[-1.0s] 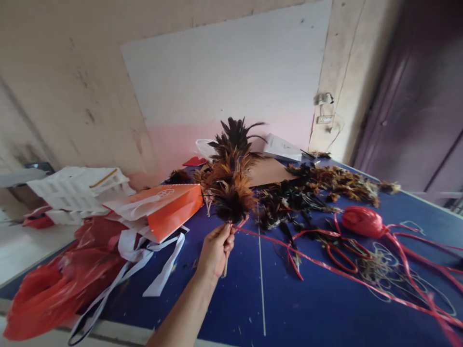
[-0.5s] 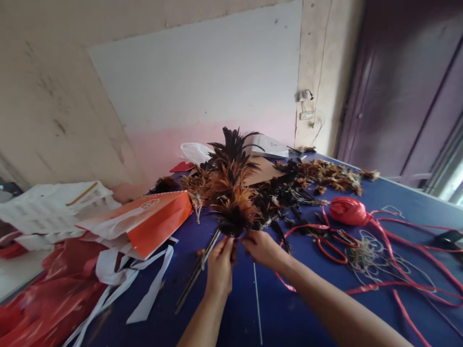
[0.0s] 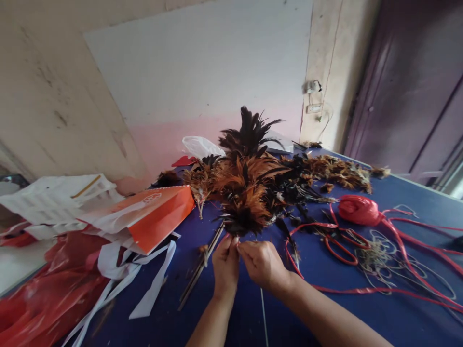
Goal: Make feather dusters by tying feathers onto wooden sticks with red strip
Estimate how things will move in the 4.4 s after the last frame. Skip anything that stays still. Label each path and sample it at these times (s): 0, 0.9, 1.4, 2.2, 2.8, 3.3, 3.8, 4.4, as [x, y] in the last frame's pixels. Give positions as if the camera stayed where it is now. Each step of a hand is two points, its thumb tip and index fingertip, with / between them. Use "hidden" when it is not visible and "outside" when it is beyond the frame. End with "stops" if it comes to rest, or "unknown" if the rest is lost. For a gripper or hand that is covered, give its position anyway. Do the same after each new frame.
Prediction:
brown and black feather duster: [245, 183] [255, 185] [245, 188] [229, 185] [228, 187] [226, 185] [225, 187] [228, 188]
red plastic strip: [288, 253] [288, 253] [278, 289] [261, 253] [264, 256] [264, 256] [261, 263] hidden
small dark feather tuft: hidden hidden hidden hidden [280, 207] [282, 202] [261, 208] [236, 218]
left hand: [239, 239]/[239, 252] [243, 239]/[245, 236] [243, 237]/[246, 246] [232, 234]/[237, 235] [234, 233]/[238, 234] [231, 232]/[236, 235] [231, 233]/[234, 235] [234, 236]/[237, 240]
right hand: [241, 250]/[242, 263] [243, 233]/[241, 231] [248, 231]/[248, 241] [271, 215]/[279, 220] [275, 217]/[282, 226] [288, 216]/[287, 212] [268, 218]/[269, 226] [235, 237]/[236, 244]

